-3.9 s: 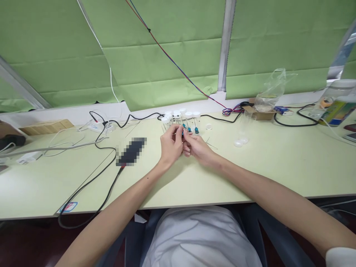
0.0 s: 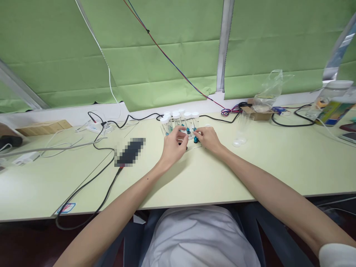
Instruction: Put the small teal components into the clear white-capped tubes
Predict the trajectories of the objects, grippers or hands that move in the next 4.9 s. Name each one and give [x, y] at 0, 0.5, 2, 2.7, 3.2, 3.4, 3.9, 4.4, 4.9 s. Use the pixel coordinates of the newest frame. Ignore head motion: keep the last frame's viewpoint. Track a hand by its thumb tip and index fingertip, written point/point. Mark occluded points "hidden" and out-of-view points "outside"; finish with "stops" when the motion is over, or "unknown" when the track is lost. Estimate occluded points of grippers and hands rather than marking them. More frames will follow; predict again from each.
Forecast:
left hand: [189, 137]/[188, 131] [189, 136]/[188, 132] [189, 137]/[190, 136] [187, 145]/[190, 136] [187, 151]/[189, 141] [184, 150]/[188, 142] [183, 150]/[189, 145] [182, 150]/[188, 146] [185, 139]/[190, 137]
right hand: [195, 133]/[193, 135] [195, 128]/[198, 136] [203, 141]/[199, 141] [202, 143]/[199, 142] [200, 141]/[199, 141] [200, 141]/[199, 141] [200, 140]/[199, 140] [200, 138]/[199, 139] [196, 134]/[194, 138]

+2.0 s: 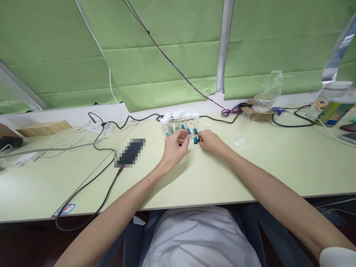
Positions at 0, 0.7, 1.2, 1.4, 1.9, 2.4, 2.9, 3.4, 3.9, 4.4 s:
left hand: [189, 138]/[190, 136] [187, 145]/[190, 137] [187, 151]/[189, 141] [184, 151]/[188, 143] [183, 151]/[189, 146] [182, 150]/[188, 146] [186, 140]/[190, 137] [186, 137]/[188, 136] stops
right hand: [204, 141]/[199, 142] [202, 143]/[199, 143] [200, 142]/[199, 142] [200, 141]/[199, 141] [200, 141]/[199, 141] [200, 139]/[199, 139] [196, 135]/[194, 138] [188, 141]/[185, 140] [189, 141]/[186, 142] [190, 144]/[189, 144]

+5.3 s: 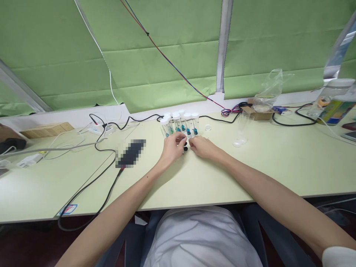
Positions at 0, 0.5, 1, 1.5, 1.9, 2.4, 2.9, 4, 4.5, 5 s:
left hand: [186, 139]/[187, 141] [186, 141]/[186, 143] [185, 142]/[187, 145] [184, 144]/[188, 149] [184, 140]/[186, 143] [184, 137]/[185, 138] [184, 134]/[184, 136] [184, 135]/[186, 136] stops
right hand: [194, 147]/[192, 148] [196, 143]/[193, 146] [196, 146]/[194, 147] [198, 144]/[194, 147] [198, 141]/[195, 144] [195, 146]/[195, 147] [196, 147]/[195, 149] [187, 151]/[185, 155] [184, 150]/[183, 153] [184, 149]/[184, 154]

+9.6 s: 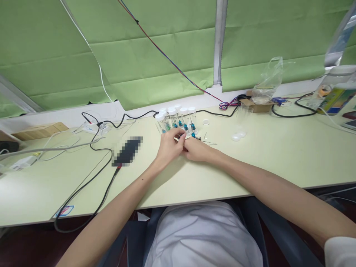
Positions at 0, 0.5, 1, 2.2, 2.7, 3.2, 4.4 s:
thin white stick: [177, 139] [177, 140] [178, 140] [173, 136] [170, 135] hidden hidden
left hand: [184, 135]/[187, 137] [184, 136]/[187, 137] [185, 136]/[188, 137] [181, 130]/[182, 131] [179, 128]/[179, 130] [184, 131]/[184, 133] [178, 124]/[177, 127]
right hand: [183, 150]/[183, 154] [183, 151]/[184, 155] [183, 150]/[182, 153] [181, 148]/[182, 153] [183, 134]/[180, 135] [186, 123]/[183, 129] [186, 141]/[184, 141]

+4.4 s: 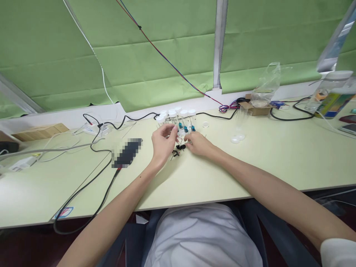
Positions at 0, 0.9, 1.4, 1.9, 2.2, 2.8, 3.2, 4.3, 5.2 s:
black thumb screw: [176, 154] [176, 154] [178, 155] [180, 158] [178, 161] [172, 160] stops
black thumb screw: [182, 147] [182, 147] [182, 147] [182, 147] [182, 147] [182, 149] [182, 153] [185, 156] [185, 156]
left hand: [179, 126]/[178, 129] [180, 127]/[179, 129] [179, 127]/[178, 129] [179, 127]/[178, 129] [180, 128]/[179, 130] [181, 132]/[181, 133] [182, 133]/[182, 135] [181, 132]/[182, 134] [185, 132]/[184, 132]
right hand: [187, 143]/[184, 143] [182, 150]/[182, 155] [183, 149]/[182, 153] [182, 143]/[183, 147] [182, 142]/[184, 147] [184, 142]/[183, 147] [185, 142]/[186, 147] [184, 141]/[188, 145] [189, 121]/[192, 126]

